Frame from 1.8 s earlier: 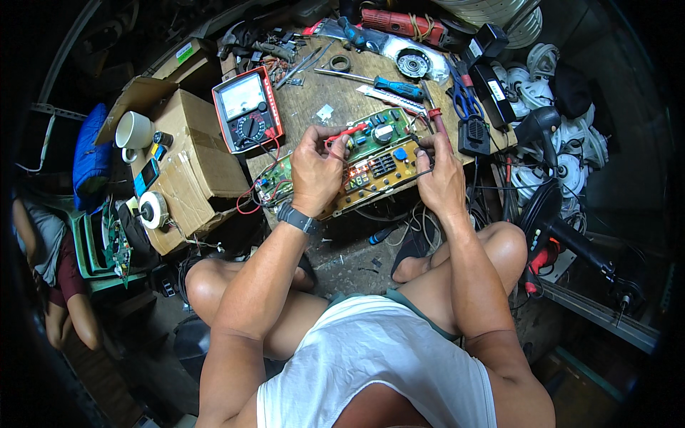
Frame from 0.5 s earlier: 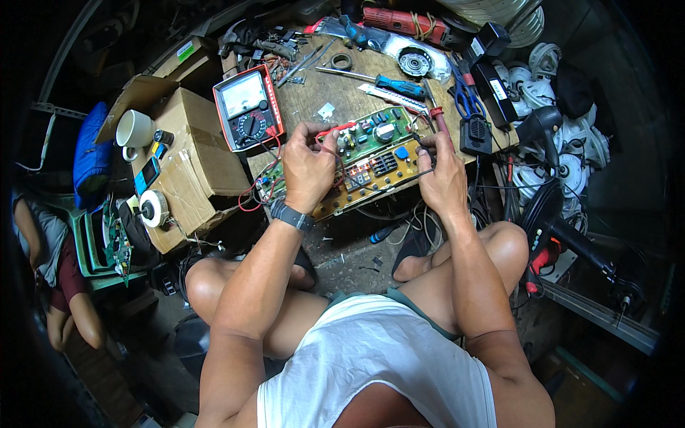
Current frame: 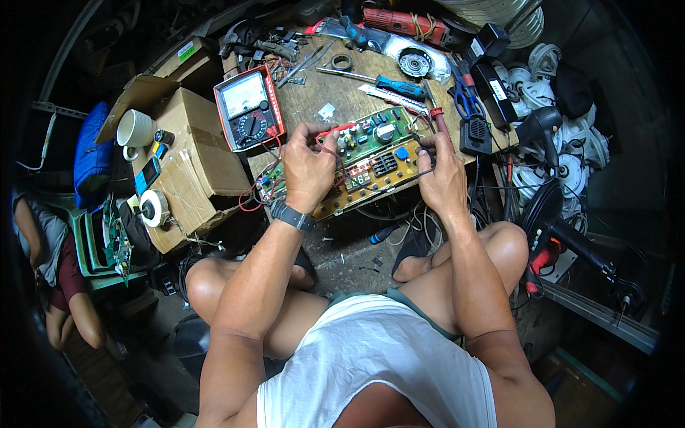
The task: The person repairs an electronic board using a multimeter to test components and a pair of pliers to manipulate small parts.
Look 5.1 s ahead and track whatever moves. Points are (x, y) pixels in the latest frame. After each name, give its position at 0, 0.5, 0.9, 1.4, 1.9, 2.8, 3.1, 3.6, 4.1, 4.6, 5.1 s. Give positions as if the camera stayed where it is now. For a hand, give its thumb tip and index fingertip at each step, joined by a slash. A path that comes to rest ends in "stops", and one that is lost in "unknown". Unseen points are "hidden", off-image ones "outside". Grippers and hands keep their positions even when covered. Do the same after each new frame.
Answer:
red multimeter probe: (338, 128) (338, 129) (337, 130) (337, 130) (338, 129) (339, 129) (339, 130) (339, 129) (338, 129) (339, 129) (339, 144)
left hand: (335, 132)/(325, 134) (334, 133)/(326, 134) (335, 134)/(326, 135) (335, 134)/(325, 135) (334, 134)/(326, 134) (335, 134)/(325, 135) (334, 134)/(325, 134) (334, 134)/(325, 135) (334, 134)/(325, 134) (336, 134)/(327, 135) (336, 150)/(327, 144)

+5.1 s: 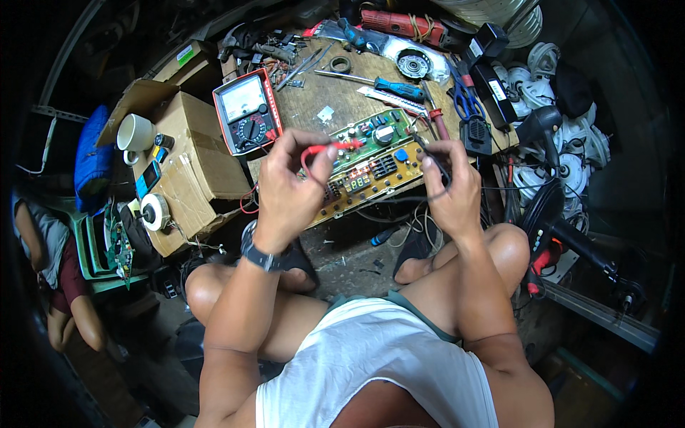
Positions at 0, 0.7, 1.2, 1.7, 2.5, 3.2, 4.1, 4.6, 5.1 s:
red multimeter probe: (337, 147) (292, 172) (265, 180) (299, 150) (345, 130) (344, 127) (344, 128) (339, 130) (338, 131)
black multimeter probe: (425, 149) (421, 187) (419, 184) (431, 174) (424, 145) stops
left hand: (334, 153)/(325, 147) (284, 190)/(286, 175) (259, 192)/(258, 179) (293, 160)/(290, 150) (339, 135)/(333, 131) (337, 133)/(331, 128) (337, 133)/(330, 129) (334, 134)/(328, 131) (332, 135)/(327, 132)
right hand: (425, 162)/(429, 152) (424, 188)/(423, 149) (425, 190)/(424, 146) (425, 165)/(439, 167) (429, 154)/(433, 149) stops

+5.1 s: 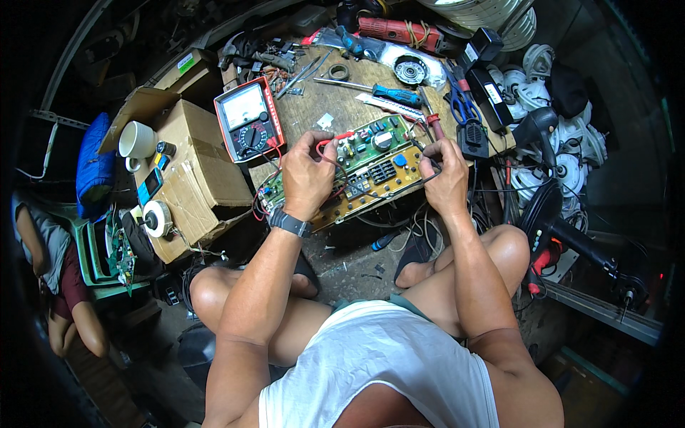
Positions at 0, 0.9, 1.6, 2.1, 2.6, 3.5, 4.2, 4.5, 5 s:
red multimeter probe: (338, 138) (349, 138) (348, 137) (340, 134) (341, 249) (362, 194) (344, 189) (366, 189) (343, 272)
black multimeter probe: (422, 151) (421, 151) (421, 149) (416, 153) (372, 235) (362, 199) (340, 195) (358, 193) (365, 266)
left hand: (332, 142)/(327, 139) (341, 141)/(337, 138) (340, 141)/(336, 138) (334, 146)/(328, 138) (330, 249)/(347, 228) outside outside/(313, 427) outside/(334, 425) (331, 266)/(335, 228)
right hand: (426, 159)/(430, 154) (425, 159)/(430, 154) (425, 160)/(430, 155) (416, 161)/(417, 154) (359, 236)/(355, 218) (354, 200)/(349, 188) (341, 197)/(338, 186) (354, 195)/(350, 185) (349, 272)/(331, 257)

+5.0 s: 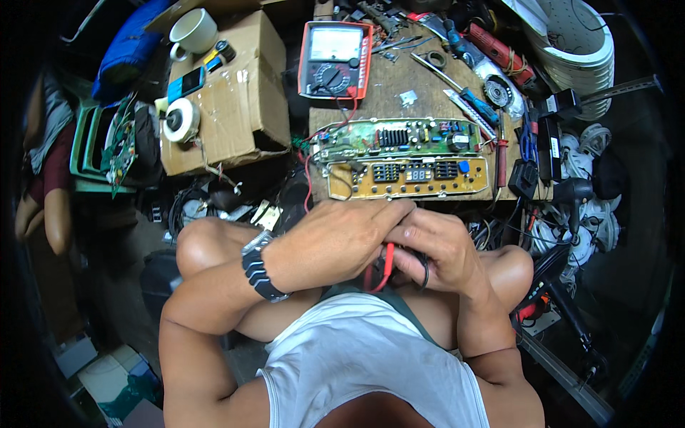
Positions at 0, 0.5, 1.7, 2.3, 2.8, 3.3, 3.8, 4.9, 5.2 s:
red multimeter probe: (390, 254) (393, 262) (379, 256) (366, 265) (353, 247) (349, 183) (352, 194) (356, 188) (358, 182)
black multimeter probe: (415, 255) (421, 255) (402, 249) (408, 233) (452, 222) (448, 229) (446, 230) hidden hidden
left hand: (379, 243)/(399, 205) (389, 255)/(398, 232) (378, 248)/(384, 235) (364, 258)/(368, 246) (354, 249)/(361, 231) (339, 186)/(339, 179) (336, 192)/(348, 168) (337, 187)/(349, 158) (342, 183)/(350, 156)
right hand: (393, 255)/(386, 234) (404, 264)/(397, 241) (403, 258)/(400, 246) (413, 247)/(416, 236) (450, 215)/(457, 211) (451, 228)/(453, 220) (448, 233)/(443, 212) (392, 229)/(371, 202) (392, 230)/(369, 200)

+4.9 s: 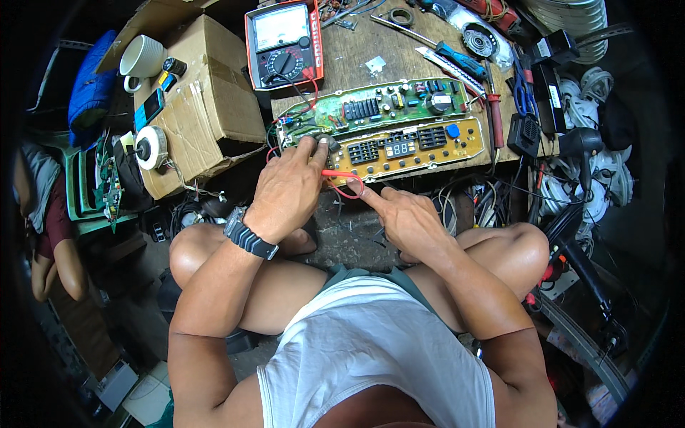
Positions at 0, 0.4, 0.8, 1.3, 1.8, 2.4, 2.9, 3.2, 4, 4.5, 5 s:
red multimeter probe: (335, 173) (336, 166) (322, 170) (330, 173) (322, 154) (267, 154) (324, 225) (338, 240) (340, 240) (348, 222) (350, 223)
black multimeter probe: hidden hidden (383, 218) (459, 187) (454, 175) (456, 175) (456, 177) (455, 177) (455, 180) stops
left hand: (314, 177)/(321, 143) (319, 172)/(322, 140) (305, 174)/(314, 145) (317, 176)/(324, 143) (309, 165)/(310, 135) (289, 144)/(288, 118) (326, 218)/(334, 203) (340, 232)/(346, 220) (342, 228)/(351, 216) (341, 229)/(358, 214) (339, 232)/(359, 217)
right hand: (383, 210)/(355, 184) (384, 211)/(354, 182) (395, 215)/(367, 179) (457, 185)/(477, 140) (456, 176)/(478, 128) (454, 175)/(479, 128) (453, 177)/(479, 128) stops

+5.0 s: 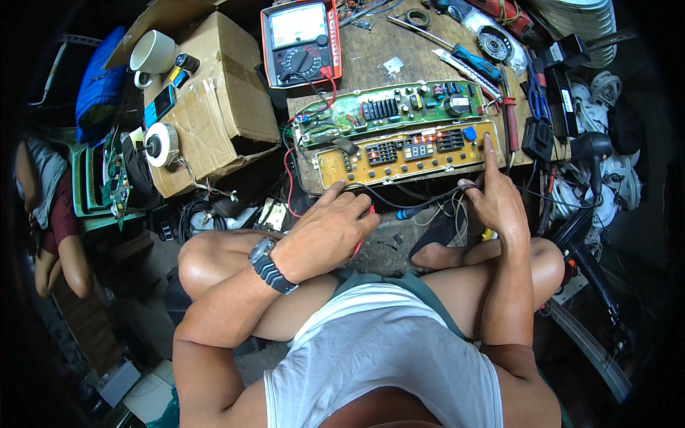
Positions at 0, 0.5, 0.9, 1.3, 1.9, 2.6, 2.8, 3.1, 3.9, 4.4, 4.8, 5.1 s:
red multimeter probe: (366, 225) (370, 224) (370, 226) (371, 227) (372, 227) (374, 233) stops
black multimeter probe: (469, 186) (468, 188) (467, 190) (465, 204) (451, 208) stops
right hand: (468, 186)/(491, 133) (469, 187)/(491, 135) (464, 190)/(488, 138) (459, 206)/(470, 159) (448, 221)/(454, 200) stops

